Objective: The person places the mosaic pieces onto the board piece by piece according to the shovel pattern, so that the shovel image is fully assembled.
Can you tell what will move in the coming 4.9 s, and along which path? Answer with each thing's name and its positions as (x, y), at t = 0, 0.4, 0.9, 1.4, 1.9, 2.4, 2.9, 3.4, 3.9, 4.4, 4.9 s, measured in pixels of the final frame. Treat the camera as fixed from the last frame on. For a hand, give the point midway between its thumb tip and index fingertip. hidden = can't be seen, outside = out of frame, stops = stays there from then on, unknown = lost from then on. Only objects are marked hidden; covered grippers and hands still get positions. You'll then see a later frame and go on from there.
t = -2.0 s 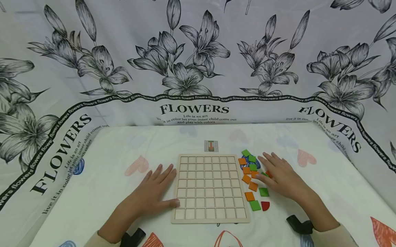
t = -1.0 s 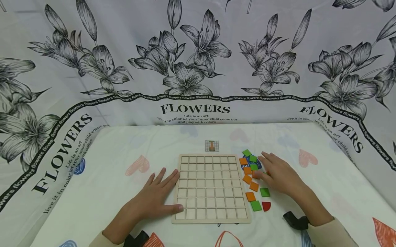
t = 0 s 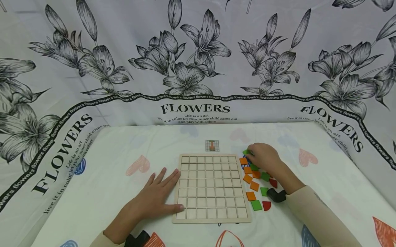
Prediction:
green square tile: (246, 152) (247, 152) (244, 152) (238, 154) (232, 154) (224, 156) (220, 156) (215, 156) (210, 157) (205, 158) (201, 159)
right hand: (244, 157) (243, 154) (241, 155) (235, 156) (229, 157) (222, 159) (218, 160) (215, 160) (207, 160) (204, 162) (201, 163)

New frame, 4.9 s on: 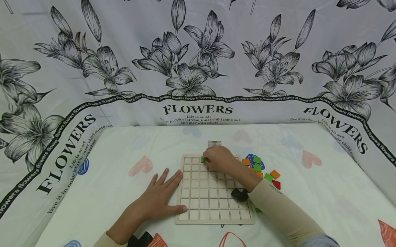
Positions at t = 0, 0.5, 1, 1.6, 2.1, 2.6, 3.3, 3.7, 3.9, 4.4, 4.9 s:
green square tile: (257, 159) (257, 159) (257, 159) (257, 159) (257, 159) (255, 159) (246, 157) (240, 156) (239, 156) (236, 155) (232, 155)
right hand: (204, 163) (203, 164) (204, 164) (233, 156) (254, 162) (252, 160) (244, 154) (238, 154) (237, 154) (234, 152) (229, 152)

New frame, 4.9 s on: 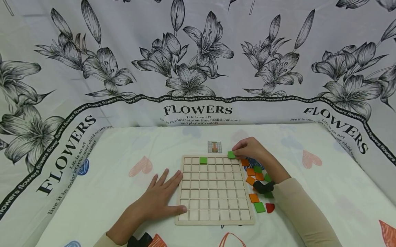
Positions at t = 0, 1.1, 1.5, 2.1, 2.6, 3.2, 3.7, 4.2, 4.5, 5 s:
green square tile: (231, 155) (220, 156) (217, 156) (213, 158) (213, 161) stops
green square tile: (257, 169) (257, 169) (257, 169) (257, 169) (257, 169) (257, 169) (257, 169) (264, 174) stops
right hand: (229, 153) (218, 153) (215, 154) (211, 155) (211, 158) (210, 157) (236, 159) (257, 167) (259, 173) (258, 176)

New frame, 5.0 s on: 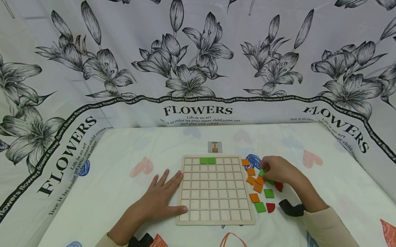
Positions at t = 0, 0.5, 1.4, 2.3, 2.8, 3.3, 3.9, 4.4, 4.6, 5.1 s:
green square tile: (262, 172) (259, 170) (255, 166) (240, 162) (237, 162) (234, 161) (230, 161) (226, 161) (225, 161) (220, 161)
right hand: (258, 176) (255, 170) (252, 164) (237, 160) (234, 160) (232, 159) (228, 159) (223, 159) (221, 159) (217, 158)

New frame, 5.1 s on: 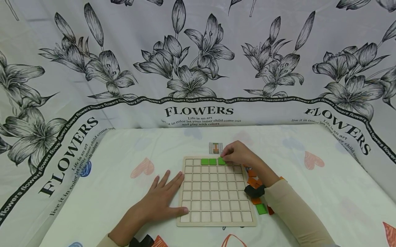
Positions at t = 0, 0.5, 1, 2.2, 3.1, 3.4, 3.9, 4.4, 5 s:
orange square tile: hidden hidden hidden (247, 163) (243, 169) (240, 171) (239, 172) (235, 172) (229, 172)
right hand: (218, 159) (217, 161) (218, 163) (242, 161) (240, 167) (237, 169) (236, 169) (231, 170) (226, 170)

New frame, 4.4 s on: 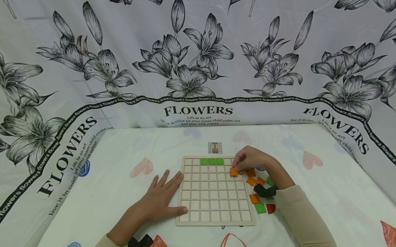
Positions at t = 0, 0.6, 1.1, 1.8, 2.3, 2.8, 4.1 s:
orange square tile: (234, 172) (229, 172) (226, 170) (217, 169) (214, 168) stops
right hand: (231, 170) (225, 170) (223, 169) (214, 166) (211, 166) (210, 167) (247, 173)

